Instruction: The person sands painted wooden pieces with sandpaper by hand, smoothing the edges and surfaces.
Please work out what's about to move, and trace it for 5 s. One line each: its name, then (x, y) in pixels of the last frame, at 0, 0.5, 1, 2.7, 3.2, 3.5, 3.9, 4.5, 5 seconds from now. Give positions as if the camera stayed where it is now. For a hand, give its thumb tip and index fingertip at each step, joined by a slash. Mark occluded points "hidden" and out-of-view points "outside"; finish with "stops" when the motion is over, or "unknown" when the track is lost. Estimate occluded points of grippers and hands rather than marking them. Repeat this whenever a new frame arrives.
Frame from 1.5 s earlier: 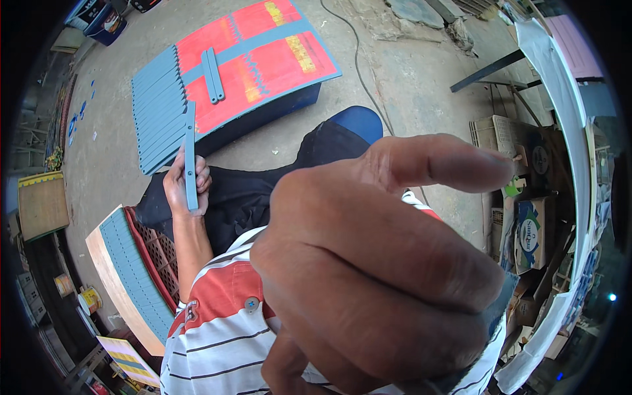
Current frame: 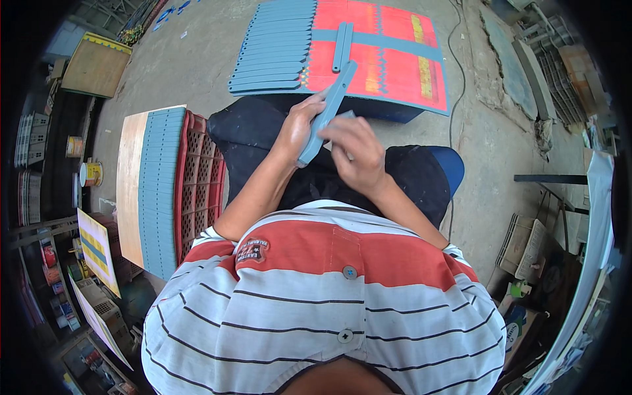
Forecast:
blue-gray painted wooden strip with holes: (329, 111) (331, 110) (332, 110) (323, 106) (319, 102) (319, 105) (329, 112) (303, 100) (260, 109)
small folded gray sandpaper: (341, 124) (342, 126) (343, 125) (345, 115) (336, 125) (335, 126) (353, 107) (307, 106) (265, 113)
left hand: (320, 102)/(336, 89) (324, 102)/(338, 90) (324, 98)/(337, 86) (314, 96)/(327, 81) (311, 93)/(322, 76) (310, 97)/(323, 81) (325, 103)/(340, 90) (294, 103)/(299, 83) (253, 113)/(258, 90)
right hand: (339, 140)/(326, 131) (341, 137)/(330, 130) (342, 138)/(329, 128) (341, 133)/(329, 124) (335, 143)/(320, 136) (335, 144)/(320, 136) (348, 127)/(336, 116) (311, 109)/(298, 102) (269, 112)/(254, 107)

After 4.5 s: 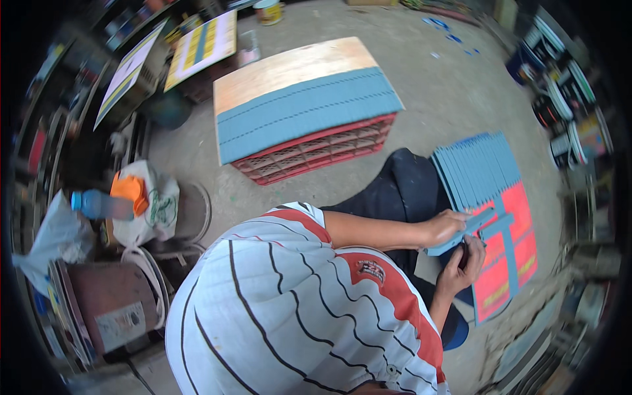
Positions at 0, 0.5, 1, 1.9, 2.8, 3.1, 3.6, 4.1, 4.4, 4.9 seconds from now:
blue-gray painted wooden strip with holes: (463, 232) (447, 202) (457, 225) (458, 244) (459, 258) (460, 256) (460, 258) (459, 258) (459, 254) (460, 250)
small folded gray sandpaper: (466, 244) (451, 214) (462, 235) (478, 255) (493, 270) (496, 269) (498, 272) (495, 269) (490, 267) (479, 265)
left hand: (460, 228)/(472, 221) (445, 200)/(459, 192) (454, 222)/(467, 213) (464, 238)/(472, 236) (461, 254)/(470, 252) (462, 253)/(470, 249) (463, 255)/(472, 251) (463, 252)/(473, 250) (463, 249)/(473, 247) (465, 244)/(474, 245)
right hand: (464, 246)/(468, 237) (451, 215)/(454, 204) (463, 234)/(468, 224) (467, 257)/(473, 249) (479, 270)/(488, 263) (482, 269)/(491, 262) (488, 271)/(495, 265) (481, 268)/(489, 261) (473, 268)/(481, 261) (463, 267)/(470, 260)

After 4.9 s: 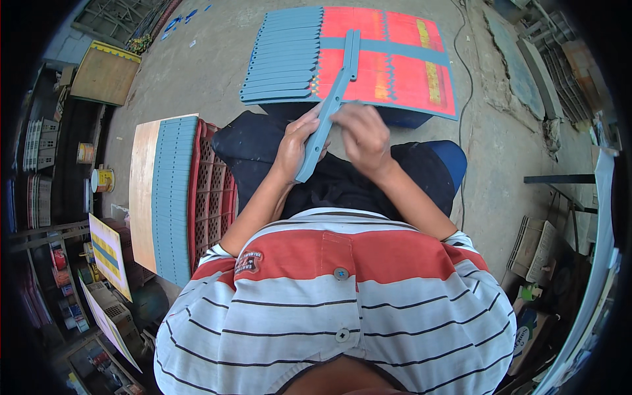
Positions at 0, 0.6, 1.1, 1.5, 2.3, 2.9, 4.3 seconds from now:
blue-gray painted wooden strip with holes: (324, 123) (315, 116) (321, 124) (329, 129) (322, 143) stops
small folded gray sandpaper: (352, 107) (335, 129) (343, 119) (375, 93) (367, 98) (385, 96) (372, 91)
left hand: (315, 118)/(331, 101) (306, 112)/(326, 99) (313, 116)/(337, 107) (319, 129)/(340, 113) (329, 153)/(334, 117) (327, 159)/(334, 120) (329, 161)/(336, 115)
right hand: (347, 127)/(335, 118) (335, 148)/(320, 136) (343, 132)/(331, 120) (366, 101)/(361, 87) (360, 114)/(350, 102) (372, 95)/(369, 81) (370, 104)/(362, 93)

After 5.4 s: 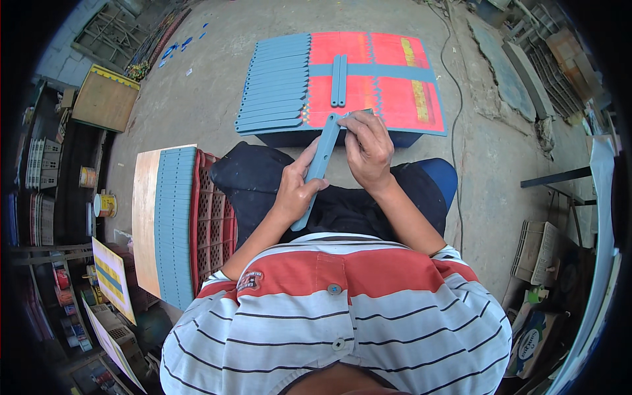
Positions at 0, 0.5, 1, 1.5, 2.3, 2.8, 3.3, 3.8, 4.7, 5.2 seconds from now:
blue-gray painted wooden strip with holes: (317, 170) (314, 169) (316, 170) (291, 162) (302, 158) (319, 155) (318, 156) (315, 156) (298, 149) (313, 158)
small folded gray sandpaper: (357, 117) (354, 114) (355, 109) (369, 159) (363, 149) (356, 110) (351, 104) (348, 99) (328, 141) (365, 133)
left hand: (321, 185)/(322, 140) (321, 182)/(317, 138) (323, 182)/(319, 137) (284, 147)/(299, 125) (296, 144)/(308, 120) (314, 142)/(326, 114) (311, 145)/(324, 116) (307, 144)/(321, 115) (292, 136)/(306, 109) (317, 153)/(325, 142)
right hand: (352, 134)/(343, 124) (346, 133)/(339, 124) (348, 128)/(340, 117) (359, 153)/(355, 147) (355, 154)/(352, 146) (350, 113)/(343, 102) (345, 122)/(334, 113) (342, 123)/(330, 114) (329, 158)/(320, 150) (353, 132)/(345, 117)

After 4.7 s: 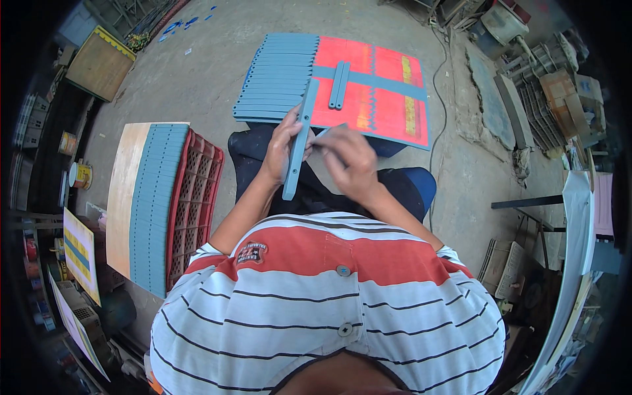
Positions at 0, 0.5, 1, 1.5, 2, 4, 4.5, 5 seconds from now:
blue-gray painted wooden strip with holes: (300, 138) (313, 148) (312, 154) (312, 156) (319, 162) (314, 162) stops
small folded gray sandpaper: (331, 135) (365, 133) (354, 127) (355, 130) (352, 137) stops
left hand: (298, 125)/(312, 104) (319, 145)/(325, 137) (319, 146)/(310, 152) (319, 147)/(309, 158) (323, 153)/(310, 163) (314, 163)/(316, 168) (316, 164)/(311, 167) (316, 167)/(309, 171)
right hand: (329, 151)/(323, 141) (354, 131)/(350, 116) (353, 146)/(343, 137) (357, 151)/(347, 143) (356, 158)/(344, 151) (352, 165)/(340, 158) stops

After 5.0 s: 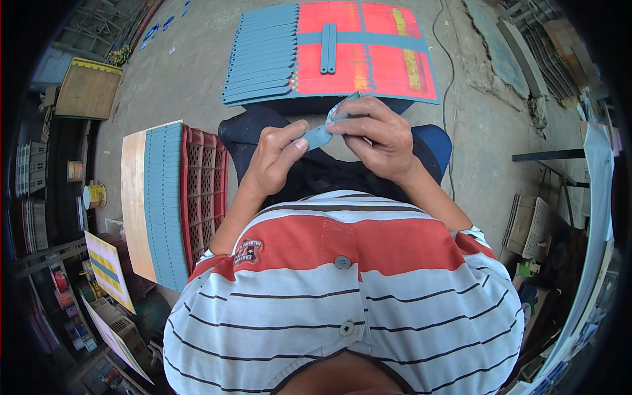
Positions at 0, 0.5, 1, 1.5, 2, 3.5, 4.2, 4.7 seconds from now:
left hand: (306, 144)/(301, 148) (305, 148)/(303, 148) (301, 141)/(302, 142) (305, 156)/(310, 140) (306, 162)/(310, 144) (288, 144)/(299, 143) (308, 139)/(305, 150) (294, 126)/(307, 143)
right hand: (348, 131)/(333, 126) (344, 136)/(330, 131) (350, 140)/(333, 133) (349, 137)/(333, 136) (346, 143)/(331, 138) (354, 143)/(337, 139) (349, 139)/(336, 133) (359, 134)/(345, 125)

